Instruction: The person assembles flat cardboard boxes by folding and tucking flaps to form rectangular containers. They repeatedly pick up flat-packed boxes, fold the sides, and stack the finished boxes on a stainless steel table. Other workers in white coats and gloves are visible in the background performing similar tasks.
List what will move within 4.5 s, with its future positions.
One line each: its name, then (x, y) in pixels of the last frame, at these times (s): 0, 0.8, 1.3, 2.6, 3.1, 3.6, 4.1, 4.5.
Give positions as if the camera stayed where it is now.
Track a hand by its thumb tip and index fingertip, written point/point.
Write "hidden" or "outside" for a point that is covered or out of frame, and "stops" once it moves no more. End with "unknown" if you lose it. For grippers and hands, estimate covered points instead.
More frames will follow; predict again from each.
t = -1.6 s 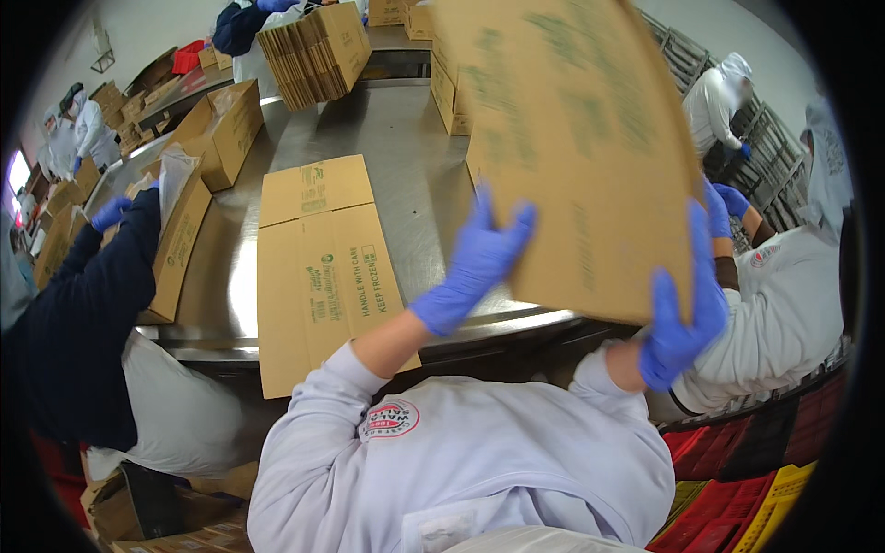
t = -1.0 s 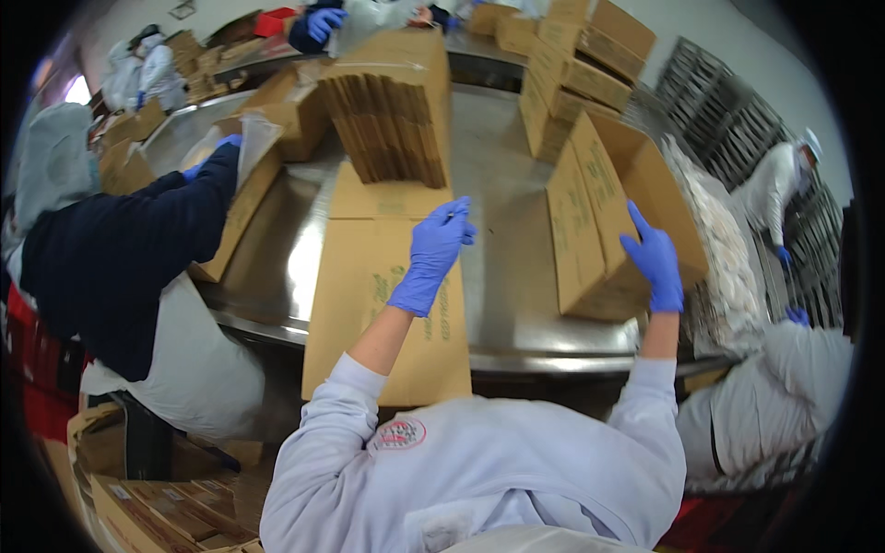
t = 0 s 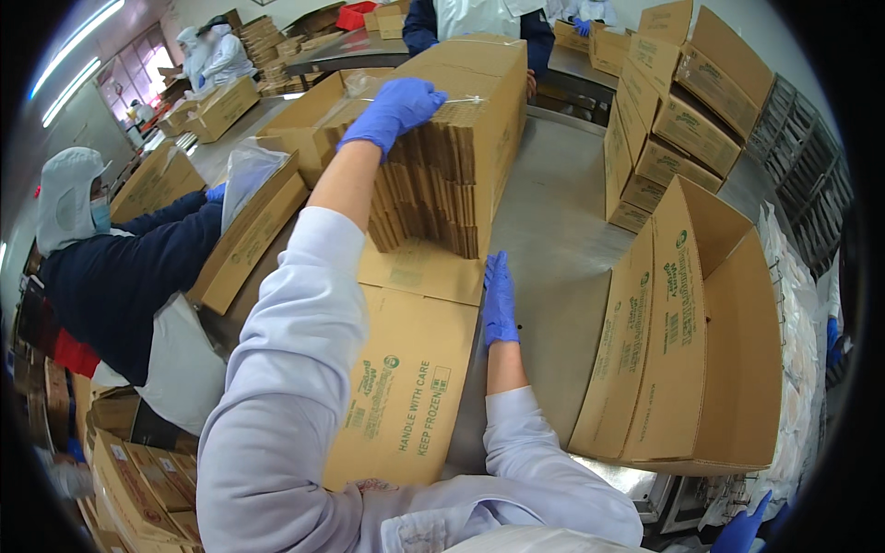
strapped bundle of flat cardboard boxes: (431, 149) (424, 169) (275, 364) hidden hidden hidden hidden hidden
left hand: (446, 99)/(429, 101) (448, 139)/(402, 148) (151, 291)/(128, 282) unknown
right hand: (503, 254)/(491, 253) (512, 255)/(487, 254) (428, 289)/(391, 280) unknown

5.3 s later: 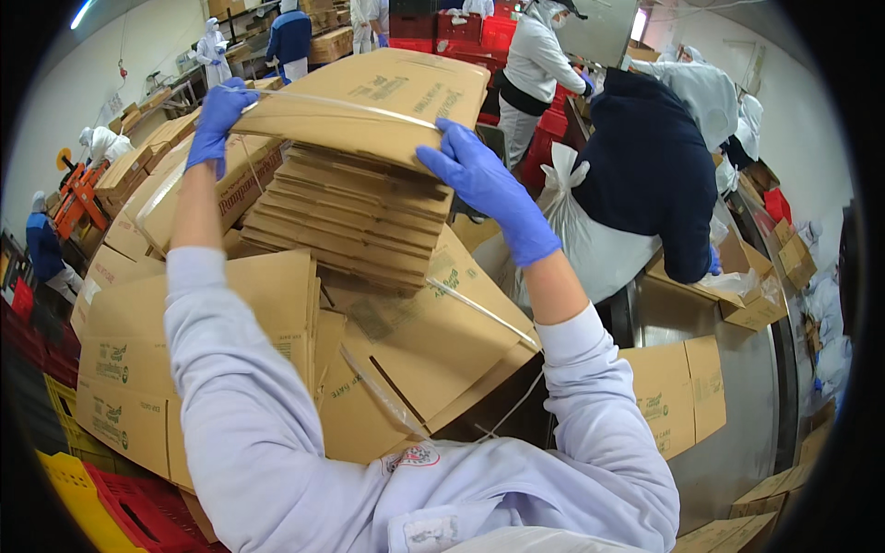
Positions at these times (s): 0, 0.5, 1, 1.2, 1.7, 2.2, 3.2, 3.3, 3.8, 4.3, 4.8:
strapped bundle of flat cardboard boxes: (362, 163) (695, 240) stops
brown cardboard box with green print: (671, 394) (671, 394) (651, 430) (704, 429) (743, 433) (729, 415) (703, 430) (702, 424) (764, 432) hidden hidden
left hand: (261, 100)/(255, 98) (274, 304)/(282, 271) (616, 381)/(603, 361) (696, 402)/(698, 384) (724, 420)/(715, 425) (724, 443)/(730, 445) (722, 425)/(742, 407) (723, 419)/(746, 393) (767, 409)/(768, 408) unknown
right hand: (422, 153)/(451, 159) (409, 249)/(431, 190) (635, 460)/(655, 467) (657, 462)/(675, 458) (715, 415)/(755, 391) (720, 454)/(741, 453) (707, 448)/(699, 454) (725, 465)/(723, 460) unknown

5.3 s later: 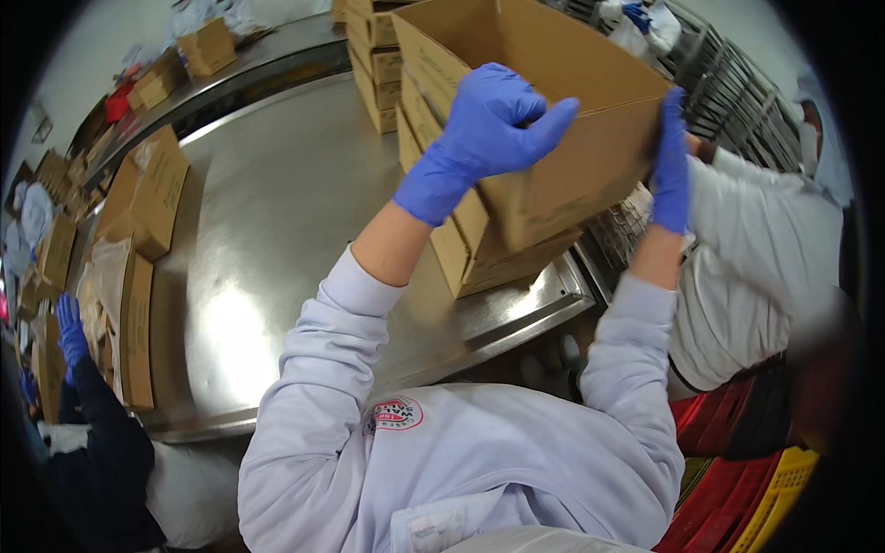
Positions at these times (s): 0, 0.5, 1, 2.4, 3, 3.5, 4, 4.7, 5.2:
brown cardboard box with green print: (539, 118) (543, 129) (493, 146) stops
brown cardboard box with green print: hidden hidden hidden hidden (131, 465) (225, 402) (232, 327) (260, 337) (183, 348)
left hand: (566, 125)/(518, 130) (525, 126)/(499, 136) (558, 218)/(549, 170) unknown
right hand: (688, 102)/(674, 95) (624, 126)/(626, 120) outside unknown

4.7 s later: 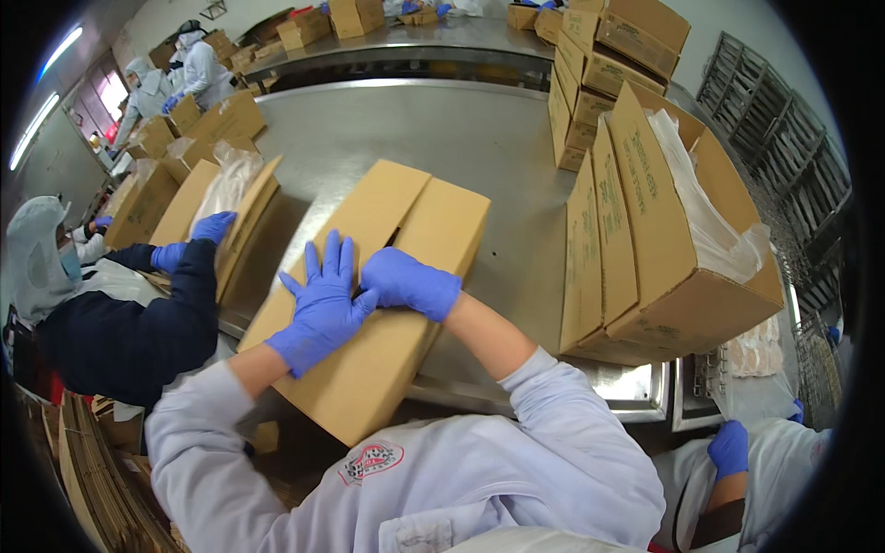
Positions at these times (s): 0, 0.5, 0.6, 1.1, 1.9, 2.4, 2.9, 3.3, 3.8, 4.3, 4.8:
brown cardboard box with green print: (373, 297) (291, 268) (281, 263) hidden (692, 204) hidden hidden hidden (708, 212) stops
brown cardboard box with green print: hidden hidden hidden hidden hidden hidden hidden hidden (303, 412) (322, 365) (321, 287)
left hand: (358, 284)/(345, 241) (237, 270)/(216, 249) (220, 272)/(223, 255) (796, 321)/(797, 235) (589, 340)/(584, 329) (235, 426)/(238, 409) (196, 545)/(183, 518) outside (319, 444)/(302, 435) (312, 410)/(314, 395) (392, 156)/(415, 116)
right hand: (363, 306)/(378, 296) (384, 329)/(374, 323) (351, 337)/(349, 307) unknown

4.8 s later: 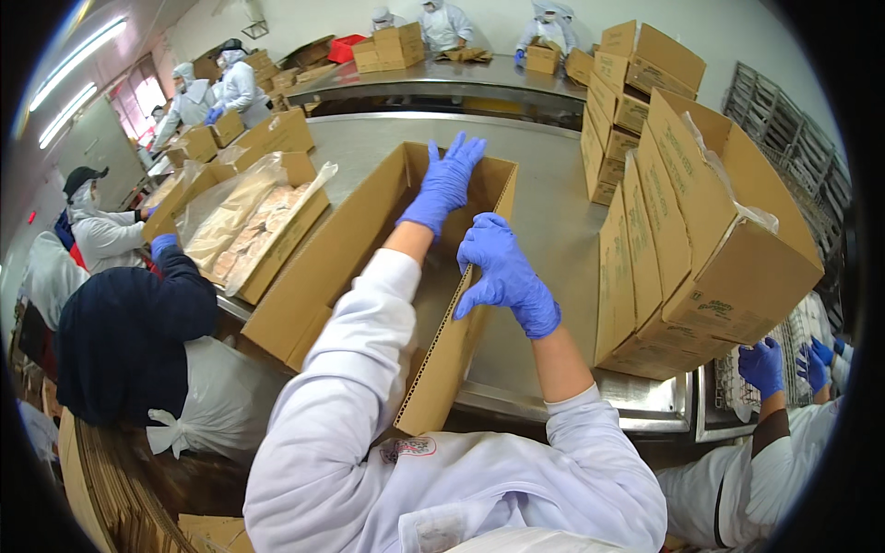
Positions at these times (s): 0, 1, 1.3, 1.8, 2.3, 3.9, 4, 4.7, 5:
brown cardboard box with green print: (394, 283) (400, 301) (320, 282) hidden (781, 178) (753, 193) stops
left hand: (455, 179)/(478, 145) (408, 265)/(373, 227) (264, 268)/(260, 264) outside (770, 296)/(780, 325) (561, 271)/(567, 281) (559, 270)/(568, 278) (471, 279)/(483, 273) (333, 377)/(339, 364)
right hand: (455, 323)/(473, 267) (490, 270)/(490, 271) (406, 329)/(402, 305) unknown

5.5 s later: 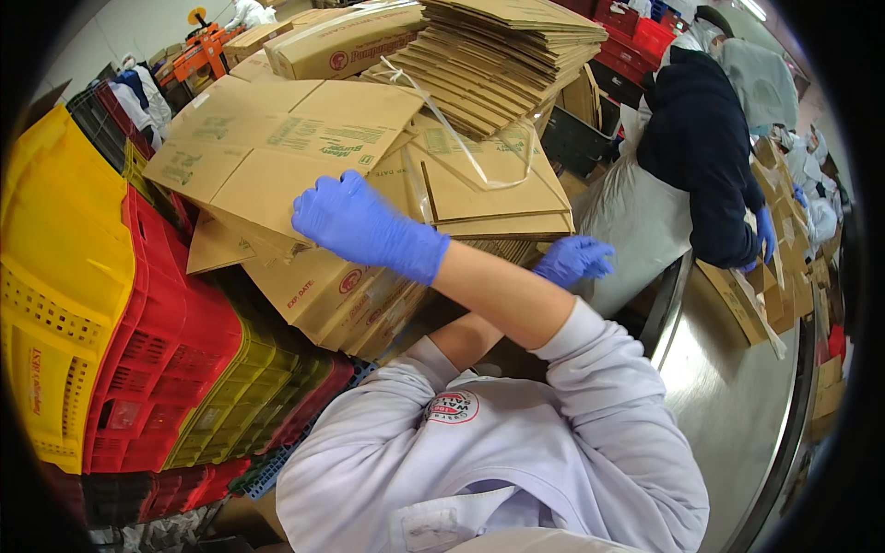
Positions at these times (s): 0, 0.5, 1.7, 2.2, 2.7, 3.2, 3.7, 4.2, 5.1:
brown cardboard box with green print: (283, 152) (748, 204) (725, 445) (725, 445) (725, 445) (725, 445) (709, 424) (721, 428) outside
brown cardboard box with green print: outside outside outside (609, 552) (667, 546) outside (686, 550) (701, 552) outside
left hand: (610, 244)/(612, 247) (663, 284)/(696, 232) unknown
right hand: (323, 227)/(312, 211) (787, 375)/(795, 355) outside outside outside (704, 486)/(706, 514) outside (705, 544)/outside outside

